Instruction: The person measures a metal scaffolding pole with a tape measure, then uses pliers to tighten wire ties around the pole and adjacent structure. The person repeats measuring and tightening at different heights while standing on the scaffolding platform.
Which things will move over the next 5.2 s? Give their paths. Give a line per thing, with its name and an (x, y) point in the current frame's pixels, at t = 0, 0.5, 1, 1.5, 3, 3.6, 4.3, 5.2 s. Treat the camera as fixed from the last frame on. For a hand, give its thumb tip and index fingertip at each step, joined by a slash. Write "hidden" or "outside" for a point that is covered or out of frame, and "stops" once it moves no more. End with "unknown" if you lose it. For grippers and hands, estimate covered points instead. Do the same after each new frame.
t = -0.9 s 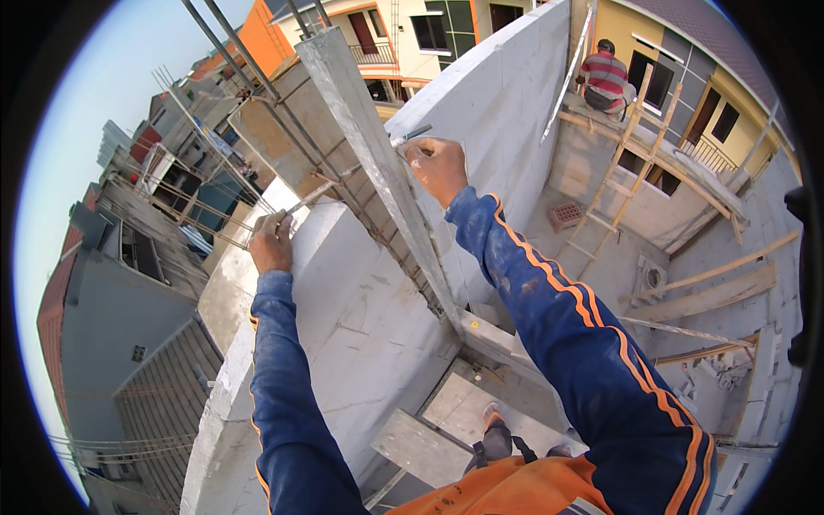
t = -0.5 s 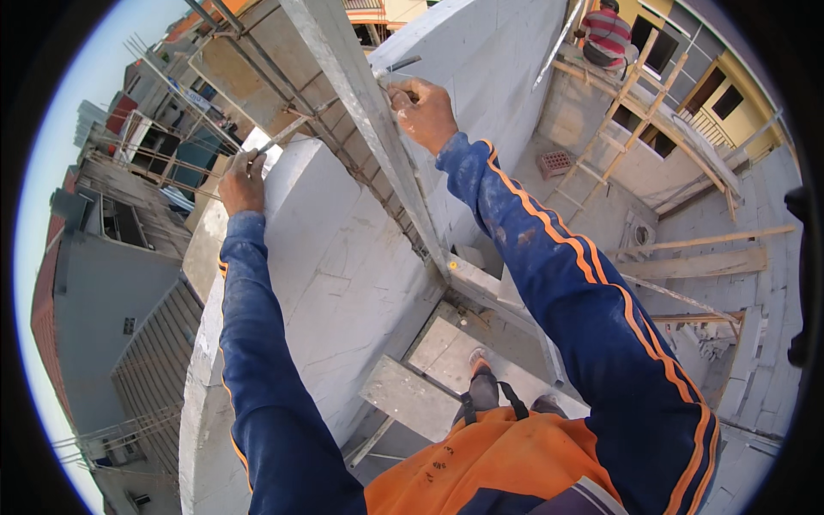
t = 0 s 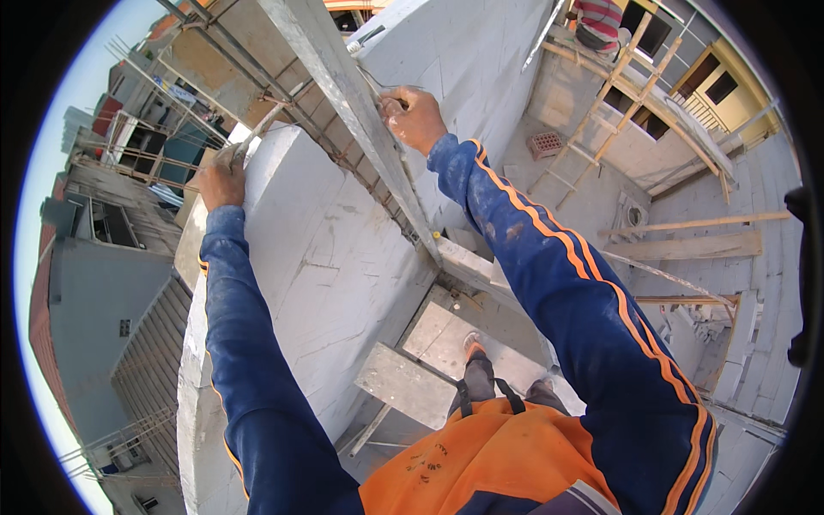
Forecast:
yellow plumb bob on a string: (436, 236) (439, 233) (458, 244) (462, 233) (459, 262) (439, 240) (438, 220) (440, 247)
left hand: (242, 152)/(237, 146) (260, 151)/(252, 139) (256, 149)/(253, 146) (255, 150)/(254, 145) (254, 151)/(254, 143) stops
right hand: (383, 104)/(379, 100) (382, 92)/(381, 92) (376, 53)/(381, 56) (356, 38)/(368, 42) (353, 44)/(362, 49) (364, 40)/(385, 38) (377, 85)/(372, 84) (384, 46)/(387, 52)

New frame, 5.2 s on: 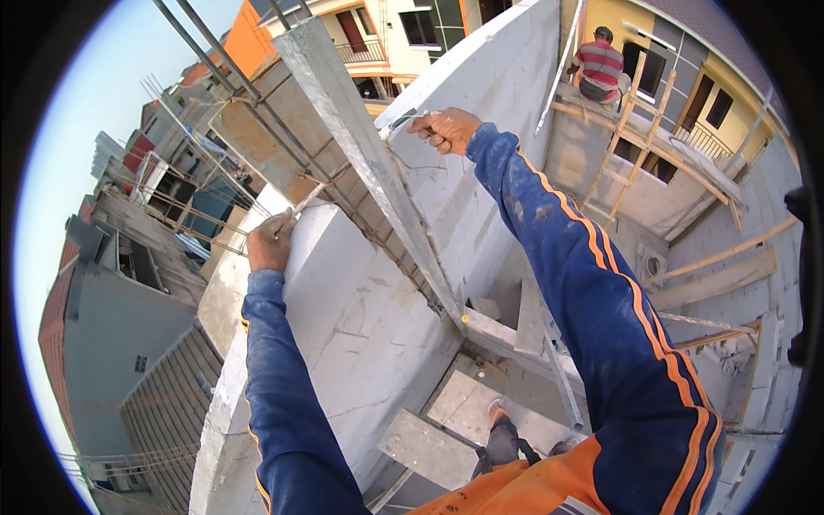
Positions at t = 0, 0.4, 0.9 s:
yellow plumb bob on a string: (465, 318) (469, 299) (477, 282)
right hand: (409, 128)/(412, 133) (403, 118)/(404, 114) (388, 152)/(387, 147)

